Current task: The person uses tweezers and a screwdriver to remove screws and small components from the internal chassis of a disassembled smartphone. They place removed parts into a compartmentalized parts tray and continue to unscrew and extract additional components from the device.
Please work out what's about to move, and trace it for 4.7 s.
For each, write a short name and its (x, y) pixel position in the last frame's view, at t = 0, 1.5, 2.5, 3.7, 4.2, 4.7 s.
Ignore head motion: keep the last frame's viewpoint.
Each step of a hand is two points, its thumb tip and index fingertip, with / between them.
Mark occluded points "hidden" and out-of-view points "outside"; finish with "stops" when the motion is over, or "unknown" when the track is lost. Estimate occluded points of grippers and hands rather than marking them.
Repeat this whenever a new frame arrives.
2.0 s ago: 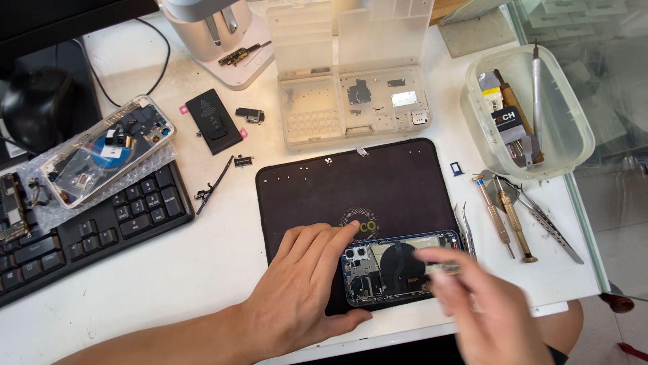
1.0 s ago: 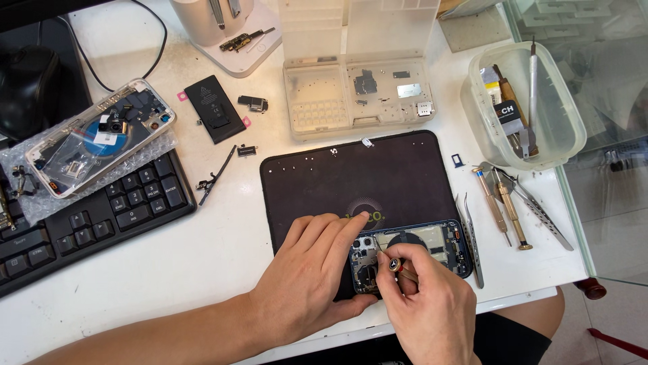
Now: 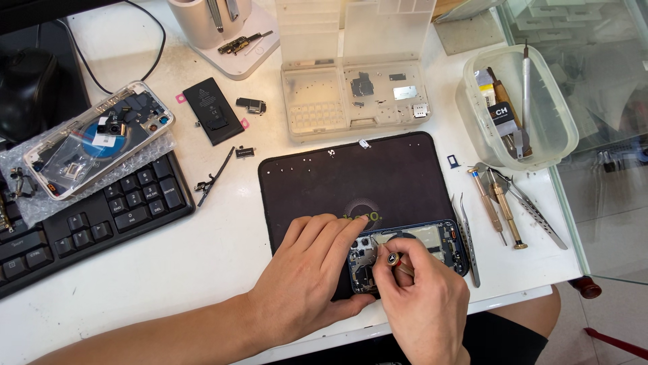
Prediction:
gold screwdriver with red band: (389, 255) (481, 266) (415, 294) (393, 311) (404, 328) (397, 333)
left hand: (367, 307)/(360, 221) (191, 138)/(193, 129) (364, 308)/(350, 231) (355, 303)/(351, 233) stops
right hand: (380, 253)/(389, 251) (454, 253)/(462, 242) (401, 282)/(400, 260) (380, 291)/(382, 273) (396, 289)/(391, 275) (373, 310)/(363, 291)

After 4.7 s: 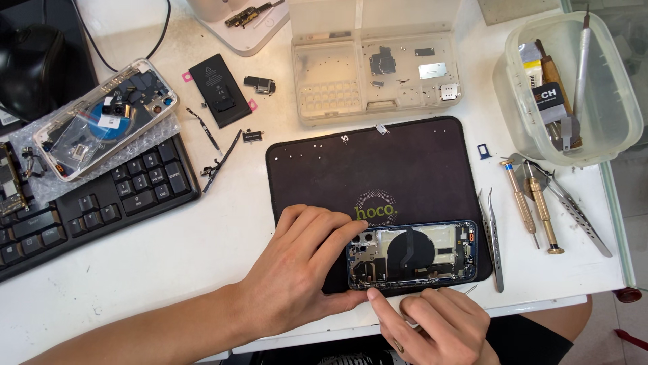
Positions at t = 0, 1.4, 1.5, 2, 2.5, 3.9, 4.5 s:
blue smartphone chassis: (412, 255) (415, 266) (414, 269) (407, 249) (394, 261) stops
gold screwdriver with red band: (407, 338) (466, 301) (461, 309) (424, 302) outside (428, 185) (399, 229)
left hand: (365, 299)/(360, 226) (362, 305)/(360, 225) (360, 300)/(360, 225) (354, 286)/(354, 242) (351, 283)/(360, 244) stops
right hand: (383, 309)/(372, 290) (426, 309)/(447, 224) (422, 310)/(451, 233) (393, 290)/(458, 235) (595, 259)/(527, 232) (423, 188)/(418, 126) (394, 227)/(370, 204)

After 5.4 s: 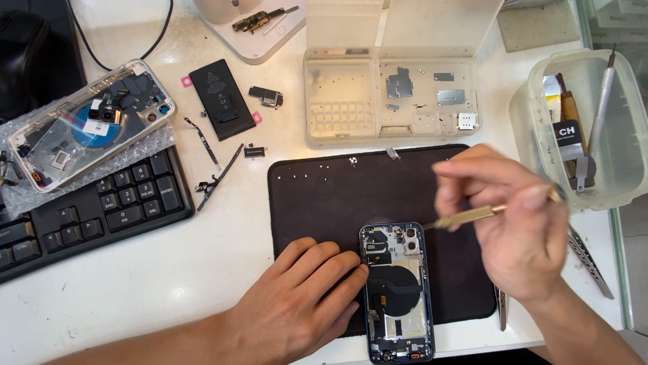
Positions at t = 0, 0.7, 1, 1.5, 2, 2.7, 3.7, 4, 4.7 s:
gold screwdriver with red band: (481, 212) (393, 220) (391, 220) hidden hidden (391, 225) (406, 221) (404, 221) (401, 225)
right hand: (529, 182)/(442, 170) (373, 235)/(398, 184) (373, 236)/(391, 188) (356, 241)/(392, 242) (393, 254)/(356, 239) (390, 246)/(365, 193) (396, 233)/(395, 182) (394, 234)/(392, 185) (389, 236)/(400, 209)

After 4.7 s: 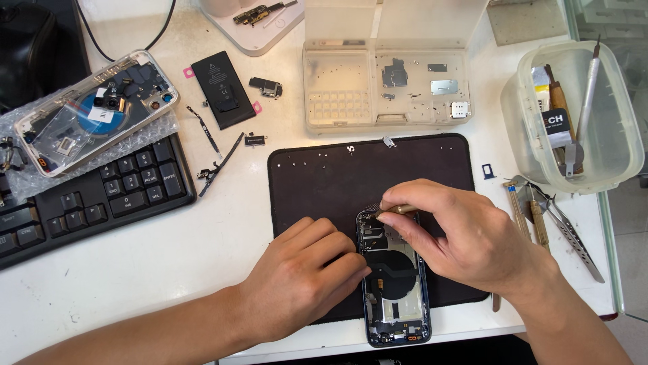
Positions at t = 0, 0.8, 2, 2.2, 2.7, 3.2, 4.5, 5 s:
gold screwdriver with red band: (397, 210) (382, 215) hidden hidden hidden (388, 213) (416, 215) (419, 201)
left hand: (364, 280)/(355, 270) (361, 280)/(354, 271) (359, 281)/(353, 270) (360, 281)/(353, 272) (359, 282)/(353, 271) (360, 267)/(343, 261) (357, 251)/(355, 241) (353, 243)/(351, 237)
right hand: (386, 221)/(397, 193) (388, 224)/(407, 207) (377, 233)/(397, 235) (370, 237)/(390, 227) (372, 232)/(380, 217) (381, 230)/(373, 191) (406, 233)/(407, 168) (408, 218)/(409, 160)

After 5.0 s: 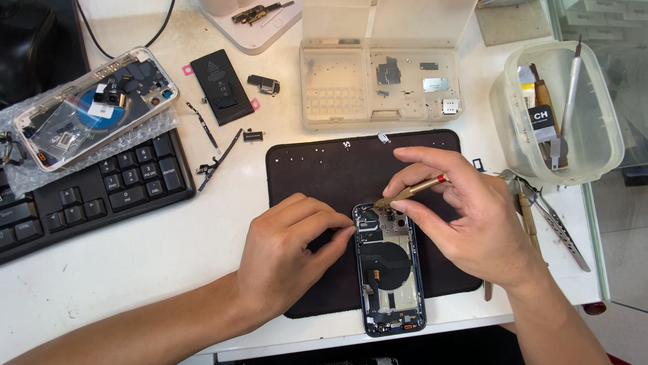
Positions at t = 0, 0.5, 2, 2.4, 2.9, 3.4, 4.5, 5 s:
gold screwdriver with red band: (410, 192) (420, 197) (414, 149) (429, 149) (425, 154) stops
left hand: (348, 234)/(347, 228) (345, 234)/(343, 224) (347, 231)/(344, 222) (379, 186)/(376, 177) (376, 163)/(380, 152) (378, 158)/(380, 150) (376, 156)/(378, 151) (373, 156)/(382, 145)
right hand: (400, 209)/(401, 152) (411, 206)/(398, 171) (412, 158)/(415, 148) (427, 153)/(418, 138) (424, 159)/(419, 142) stops

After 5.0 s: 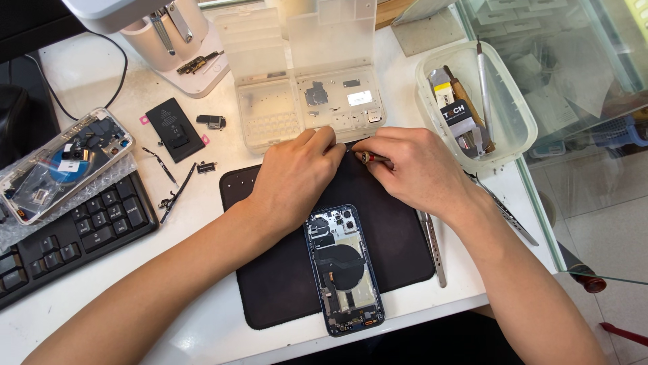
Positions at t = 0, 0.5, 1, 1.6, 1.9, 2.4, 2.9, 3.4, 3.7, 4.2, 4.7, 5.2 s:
gold screwdriver with red band: (370, 157) (368, 158) (378, 155) (344, 238) (335, 246) (339, 235) (397, 179) (382, 217) (371, 220) (351, 219) stops
left hand: (325, 167)/(331, 156) (305, 211)/(322, 177) (295, 273)/(305, 247) (296, 269)/(302, 246) (297, 269)/(303, 246) (298, 267)/(305, 243) (299, 268)/(307, 245) (300, 268)/(306, 247) (303, 265)/(307, 244) (307, 262)/(309, 241) (309, 266)/(311, 245) (309, 264)/(306, 239)
right hand: (367, 160)/(359, 148) (370, 163)/(355, 148) (363, 150)/(356, 141) (332, 237)/(325, 220) (323, 241)/(319, 228) (330, 232)/(323, 214) (436, 132)/(382, 157) (375, 226)/(375, 215) (367, 230)/(364, 221) (351, 228)/(349, 219) (346, 228)/(344, 219) (343, 223)/(341, 214)

